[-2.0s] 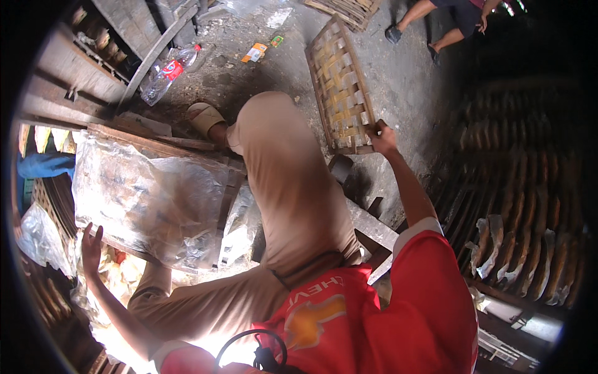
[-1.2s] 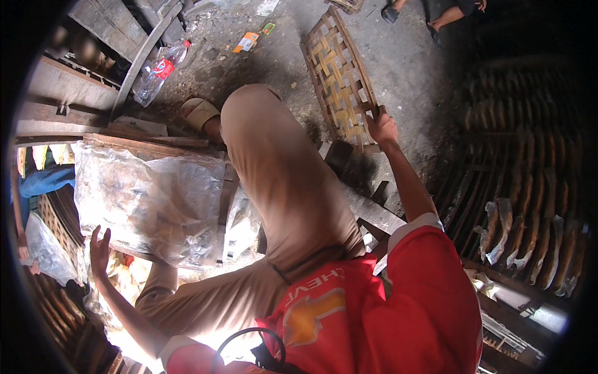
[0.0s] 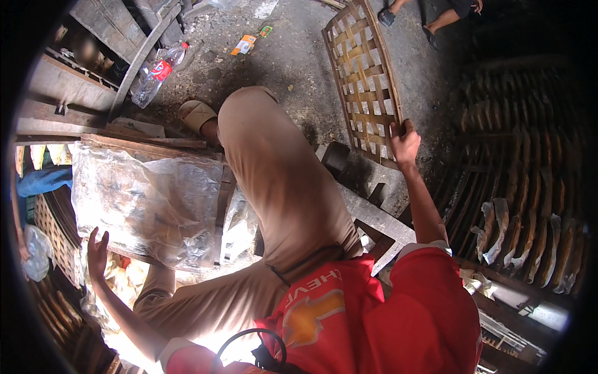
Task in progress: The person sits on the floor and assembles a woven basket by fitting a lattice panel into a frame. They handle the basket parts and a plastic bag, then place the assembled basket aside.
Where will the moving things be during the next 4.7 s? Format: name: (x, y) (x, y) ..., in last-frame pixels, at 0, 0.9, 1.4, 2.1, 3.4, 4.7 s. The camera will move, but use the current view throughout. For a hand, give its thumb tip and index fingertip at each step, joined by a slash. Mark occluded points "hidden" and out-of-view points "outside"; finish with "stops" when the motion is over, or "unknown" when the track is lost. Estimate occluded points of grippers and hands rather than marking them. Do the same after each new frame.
woven bamboo lattice tray: (364, 84) (301, 89) (318, 100) (326, 107) (340, 103) (344, 110)
left hand: (105, 233)/(96, 226) (106, 234)/(98, 228) (105, 234)/(99, 229) (105, 234)/(97, 228) (102, 223)/(92, 212) (103, 227)/(94, 217)
right hand: (394, 123)/(401, 128) (336, 124)/(346, 121) (357, 131)/(367, 122) (359, 123)/(367, 121) (364, 121)/(372, 115) (363, 117)/(373, 113)

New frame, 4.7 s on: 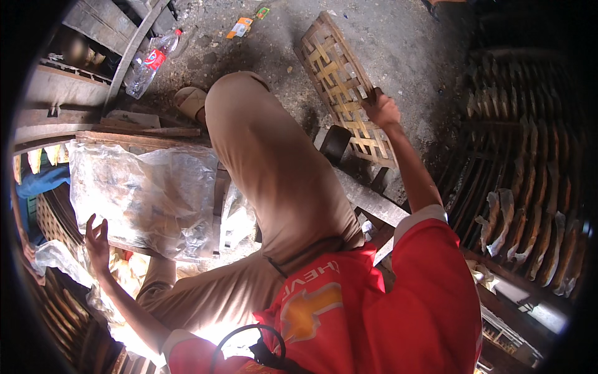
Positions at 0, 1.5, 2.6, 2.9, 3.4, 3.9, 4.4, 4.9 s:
woven bamboo lattice tray: (345, 92) (360, 94) (353, 93) (351, 95) (370, 75) (364, 79) (367, 81) (358, 82)
left hand: (102, 224)/(93, 214) (103, 229)/(95, 221) (107, 234)/(99, 227) (106, 233)/(99, 226) (107, 233)/(99, 225) (108, 235)/(100, 227) (245, 240)/(247, 219) (297, 322)/(302, 295)
right hand: (366, 99)/(375, 95) (377, 99)/(387, 96) (376, 91)/(383, 90) (375, 94)/(382, 94) (390, 87)/(398, 86) (389, 86)/(396, 87) (390, 87)/(397, 91) (385, 96)/(391, 102)

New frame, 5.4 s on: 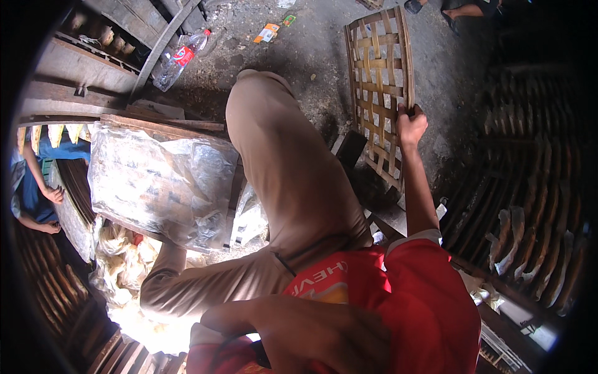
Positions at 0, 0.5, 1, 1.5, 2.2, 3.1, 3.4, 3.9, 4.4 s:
woven bamboo lattice tray: (380, 93) (382, 94) (381, 93) (393, 82) (76, 100) (150, 172) (156, 166) (160, 170) (160, 170)
left hand: outside outside outside/(462, 367) (237, 213)/(225, 198) (106, 189)/(118, 174) (137, 226)/(152, 216) (143, 209)/(152, 213) (133, 207)/(125, 217) (109, 208)/(101, 214)
right hand: (401, 105)/(408, 112) (402, 106)/(409, 112) (403, 105)/(409, 112) (415, 99)/(421, 108) (182, 30)/outside (125, 129)/(130, 120) (137, 116)/(139, 106) (337, 138)/(335, 133) (359, 199)/(355, 182)

